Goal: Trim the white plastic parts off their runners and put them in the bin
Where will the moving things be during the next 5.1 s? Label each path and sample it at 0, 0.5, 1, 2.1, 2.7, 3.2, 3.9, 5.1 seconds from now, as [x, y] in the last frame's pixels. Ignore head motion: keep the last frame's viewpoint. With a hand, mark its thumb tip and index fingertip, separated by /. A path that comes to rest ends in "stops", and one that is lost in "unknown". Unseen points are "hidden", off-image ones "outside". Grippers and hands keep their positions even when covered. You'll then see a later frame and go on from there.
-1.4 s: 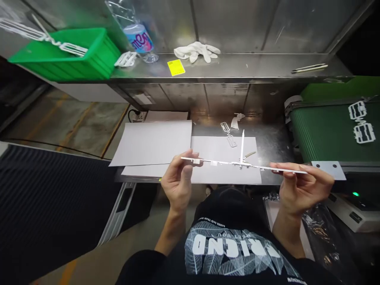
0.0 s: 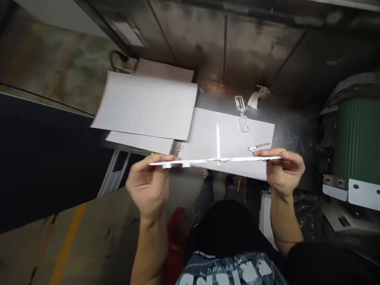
white plastic runner with two frames: [217, 161] [208, 145] [218, 139] [230, 137] [233, 137] [233, 135] [220, 140] [226, 148]
small cutters with beige handles: [257, 149] [257, 149] [257, 149] [257, 149] [257, 149] [257, 149] hidden [250, 154]
left hand: [169, 165]/[160, 160] [178, 155]/[169, 148] [178, 148]/[173, 141] [192, 146]/[187, 132] [195, 147]/[193, 131] [198, 146]/[194, 130] [177, 133]/[181, 142] [213, 157]/[209, 157]
right hand: [274, 162]/[285, 156] [238, 150]/[238, 141] [241, 136]/[236, 135] [253, 144]/[262, 125] [256, 145]/[267, 125] [252, 141]/[259, 124] [247, 134]/[240, 142] [254, 161]/[250, 151]

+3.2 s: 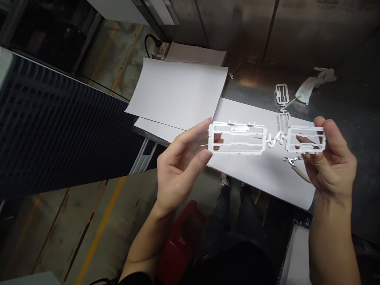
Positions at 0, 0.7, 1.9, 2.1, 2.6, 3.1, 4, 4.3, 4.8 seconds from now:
white plastic runner with two frames: [275, 139] [238, 144] [248, 152] [254, 152] [258, 160] [259, 163] [260, 145] [242, 164] [245, 152]
small cutters with beige handles: [297, 168] hidden [288, 169] [268, 174] [261, 175] [262, 177] [263, 143] [264, 168] [286, 176]
left hand: [211, 152]/[209, 122] [186, 126]/[191, 139] [233, 166]/[228, 164] [238, 166]/[233, 164] [241, 171]/[236, 169] [244, 173]/[240, 171] [220, 154]/[217, 152] [248, 161]/[247, 159] [246, 159]/[244, 145]
right hand: [304, 153]/[327, 125] [307, 141]/[285, 152] [294, 180]/[287, 164] [266, 180]/[264, 175] [258, 174]/[255, 182] [258, 177]/[262, 188] [263, 150]/[262, 147] [254, 167]/[254, 169] [283, 179]/[273, 182]

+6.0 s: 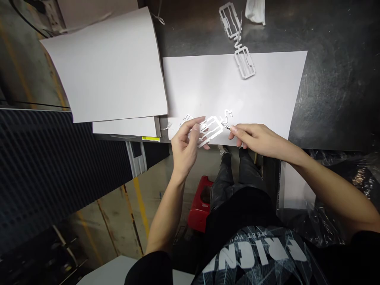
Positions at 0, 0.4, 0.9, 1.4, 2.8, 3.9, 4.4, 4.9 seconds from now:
white plastic runner with two frames: [212, 128] [213, 129] [215, 131] [215, 130] [258, 74] hidden hidden hidden
white plastic runner with two frames: [237, 42] [237, 42] [237, 42] [237, 42] [237, 42] [238, 119] [215, 124] [248, 149]
small cutters with beige handles: [232, 129] [232, 129] [234, 130] [236, 130] hidden [299, 142] [346, 145] [258, 127]
left hand: [200, 124]/[205, 120] [201, 125]/[207, 120] [206, 128]/[209, 121] [217, 128]/[215, 126] [312, 47]/[287, 63] [102, 182]/[107, 141] [124, 160]/[122, 133] [224, 143]/[209, 127]
right hand: [229, 127]/[230, 142] [229, 126]/[230, 142] [233, 130]/[237, 145] [235, 131]/[239, 144] unknown

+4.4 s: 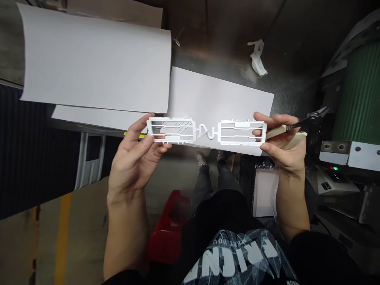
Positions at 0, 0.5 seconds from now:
white plastic runner with two frames: [207, 131] [230, 158]
small cutters with beige handles: [295, 128] [246, 134]
left hand: [154, 136]/[152, 116] [220, 144]/[206, 131]
right hand: [257, 149]/[270, 121] [237, 132]/[239, 131]

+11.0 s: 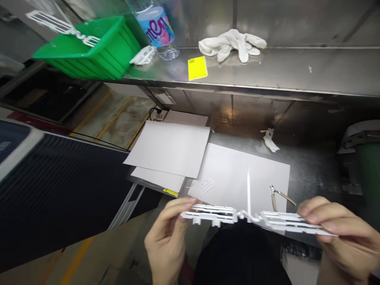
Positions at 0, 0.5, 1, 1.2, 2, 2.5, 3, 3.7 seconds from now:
white plastic runner with two frames: [249, 217] [233, 215] [234, 209] [233, 211] [248, 202] [226, 188] [225, 188] [236, 197]
small cutters with beige handles: [278, 196] [278, 196] [278, 196] [278, 196] [278, 196] [278, 196] [267, 199] [242, 211]
left hand: [184, 211]/[187, 208] [185, 199]/[178, 196] [186, 204]/[177, 188] [182, 211]/[173, 192] [194, 202]/[196, 213] [211, 203]/[214, 197] [213, 201]/[215, 200] [221, 206]/[221, 203]

